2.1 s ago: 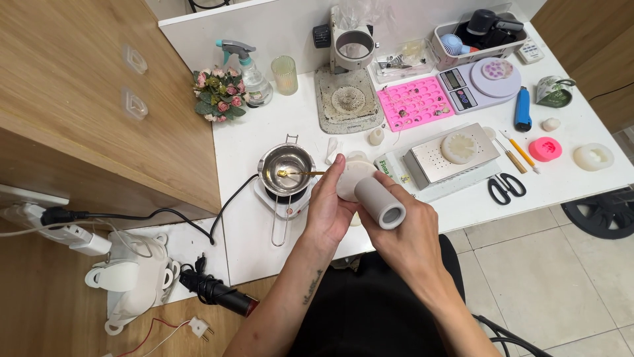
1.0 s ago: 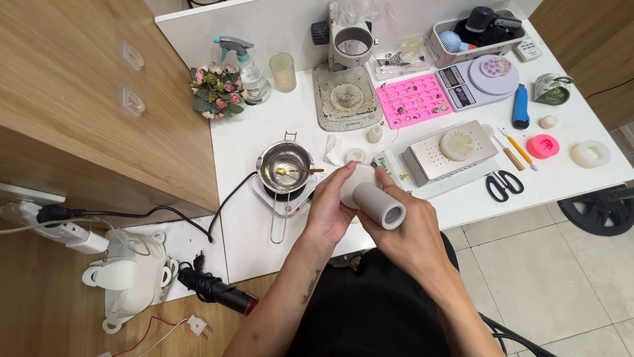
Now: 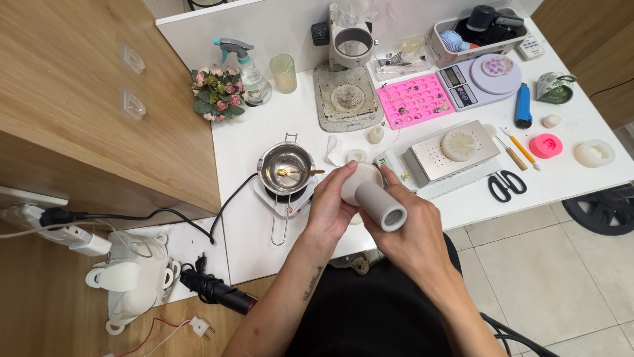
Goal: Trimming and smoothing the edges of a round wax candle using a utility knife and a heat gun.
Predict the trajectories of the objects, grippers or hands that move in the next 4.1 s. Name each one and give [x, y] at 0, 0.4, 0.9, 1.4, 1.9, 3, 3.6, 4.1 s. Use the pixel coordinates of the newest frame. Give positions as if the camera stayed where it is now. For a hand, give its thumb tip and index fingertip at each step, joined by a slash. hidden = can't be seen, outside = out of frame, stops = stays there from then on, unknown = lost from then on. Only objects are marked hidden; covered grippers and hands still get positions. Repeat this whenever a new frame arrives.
round white wax candle: [362, 184] [354, 178] [360, 181] [358, 176] [361, 175] [383, 175] [368, 167] [371, 168]
grey heat gun: [380, 206] [378, 205] [380, 204] [381, 204] [398, 200] [443, 179] [403, 200] [414, 181]
left hand: [349, 165]/[358, 166] [337, 159]/[349, 158] [347, 161]/[356, 160] [340, 157]/[347, 158] [347, 163]/[351, 153] [362, 175]/[365, 157] [355, 173]/[354, 152] [354, 175]/[355, 154]
right hand: [366, 219]/[376, 195] [361, 216]/[375, 180] [368, 216]/[374, 189] [365, 214]/[373, 189] [378, 211]/[388, 191] [403, 186]/[416, 163] [386, 214]/[397, 194] [388, 192]/[401, 177]

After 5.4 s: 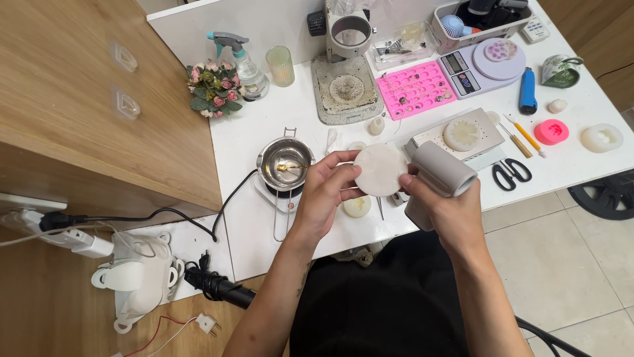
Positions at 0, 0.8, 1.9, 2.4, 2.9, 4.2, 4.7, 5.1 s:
round white wax candle: [380, 170] [387, 174] [368, 161] [362, 162] [392, 179] [361, 173] [351, 174] [353, 175]
grey heat gun: [439, 176] [448, 174] [418, 190] [420, 193] [454, 176] [403, 198] [394, 213] [388, 204]
left hand: [355, 167]/[363, 154] [291, 165]/[288, 163] [359, 165]/[359, 152] [355, 166]/[355, 148] [359, 179]/[361, 156] [334, 154]/[361, 138] stops
right hand: [403, 178]/[411, 167] [413, 179]/[423, 162] [390, 200]/[402, 187] [390, 203]/[400, 187] [420, 182]/[429, 163] [378, 212]/[387, 195] [382, 230]/[386, 210] [376, 221]/[375, 188]

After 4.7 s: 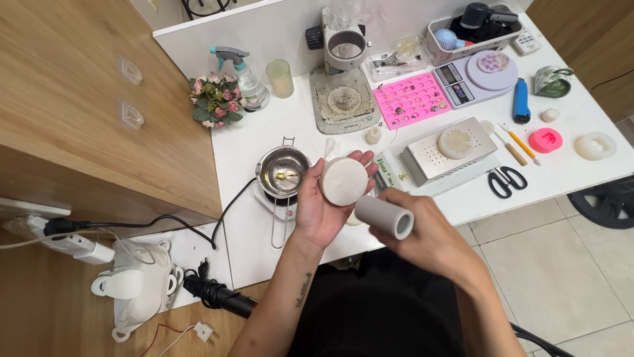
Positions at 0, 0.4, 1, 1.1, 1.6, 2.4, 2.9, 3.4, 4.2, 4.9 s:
round white wax candle: [344, 180] [346, 182] [340, 173] [338, 171] [338, 172] [338, 172] [338, 174] [340, 175] [333, 178] [325, 168]
grey heat gun: [384, 217] [377, 209] [374, 192] [378, 177] [380, 170] [375, 177] [373, 176] [380, 176] [355, 183] [354, 200]
left hand: [320, 159]/[358, 150] [323, 159]/[356, 148] [320, 152]/[352, 141] [317, 149]/[350, 139] [317, 149]/[351, 139] [317, 155]/[352, 140] [319, 159]/[352, 144] [319, 158]/[353, 143] [317, 159]/[351, 148] [301, 155]/[334, 137]
right hand: [373, 234]/[377, 215] [367, 225]/[365, 193] [370, 211]/[360, 180] [376, 193]/[372, 169] [384, 190]/[376, 164] [367, 196]/[366, 171] [350, 201]/[363, 141] [357, 199]/[357, 159] [348, 206]/[344, 163] [339, 220]/[342, 183]

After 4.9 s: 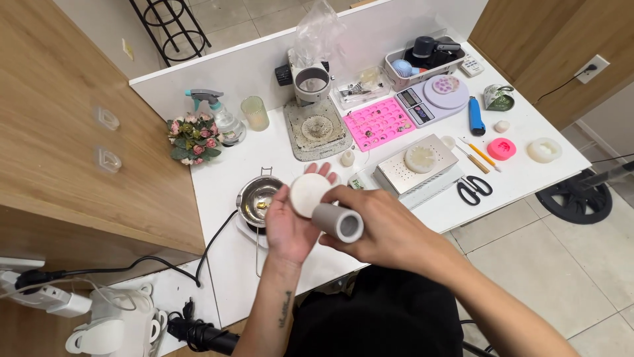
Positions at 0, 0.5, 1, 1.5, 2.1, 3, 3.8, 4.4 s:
round white wax candle: [310, 194] [321, 200] [314, 201] [322, 204] [320, 204] [326, 204] [323, 203] [321, 204]
grey heat gun: [338, 222] [352, 200] [366, 207] [349, 230] [370, 201] [353, 226] [356, 210] [355, 219]
left hand: [285, 184]/[316, 164] [280, 183]/[327, 171] [272, 184]/[320, 171] [281, 186]/[327, 174] stops
right hand: [326, 243]/[324, 207] [333, 221]/[339, 188] [345, 227]/[352, 193] [332, 254]/[331, 220] [349, 222]/[356, 191] [334, 247]/[338, 220] [334, 230]/[339, 200] [334, 241]/[338, 212]

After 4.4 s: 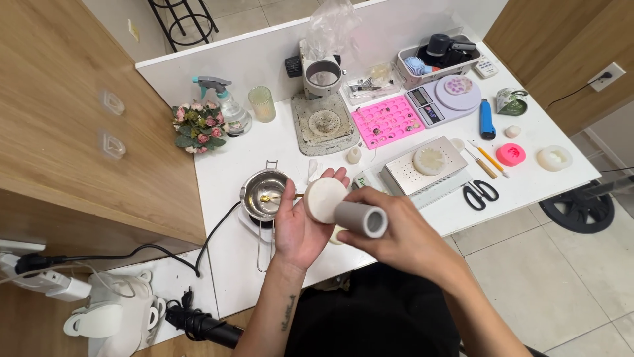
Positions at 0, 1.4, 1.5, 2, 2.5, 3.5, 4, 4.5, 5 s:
grey heat gun: [361, 218] [362, 219] [356, 213] [373, 207] [356, 228] [360, 213] [364, 204] stops
right hand: [338, 239]/[343, 210] [341, 240]/[345, 208] [334, 234]/[341, 206] [349, 226]/[356, 188] [335, 251]/[335, 217] [338, 234]/[340, 199] [344, 229]/[345, 192] [343, 230]/[344, 193] [341, 222]/[347, 192]

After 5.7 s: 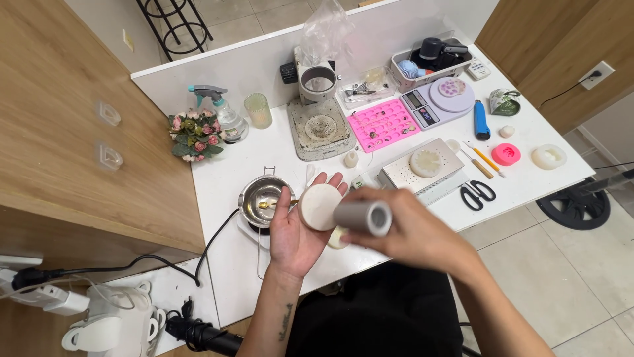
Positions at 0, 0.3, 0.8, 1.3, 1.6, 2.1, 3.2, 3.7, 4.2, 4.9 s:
round white wax candle: [320, 206] [319, 206] [320, 206] [320, 208] [321, 207] [321, 208] [330, 196] stops
grey heat gun: [363, 216] [366, 209] [368, 215] [366, 228] [372, 215] [358, 217] [376, 197] [370, 196] [365, 198] [355, 217]
left hand: [283, 186]/[328, 173] [281, 186]/[327, 172] [283, 185]/[327, 171] [282, 186]/[326, 173] [282, 187]/[328, 175] [285, 188]/[333, 179] [291, 189]/[326, 174] stops
right hand: [344, 243]/[342, 209] [345, 233]/[346, 201] [348, 241]/[348, 210] [350, 255]/[345, 221] [351, 238]/[353, 206] [340, 241]/[338, 209] [355, 214]/[362, 187] [352, 214]/[357, 185] [350, 220]/[350, 186] [341, 242]/[337, 204]

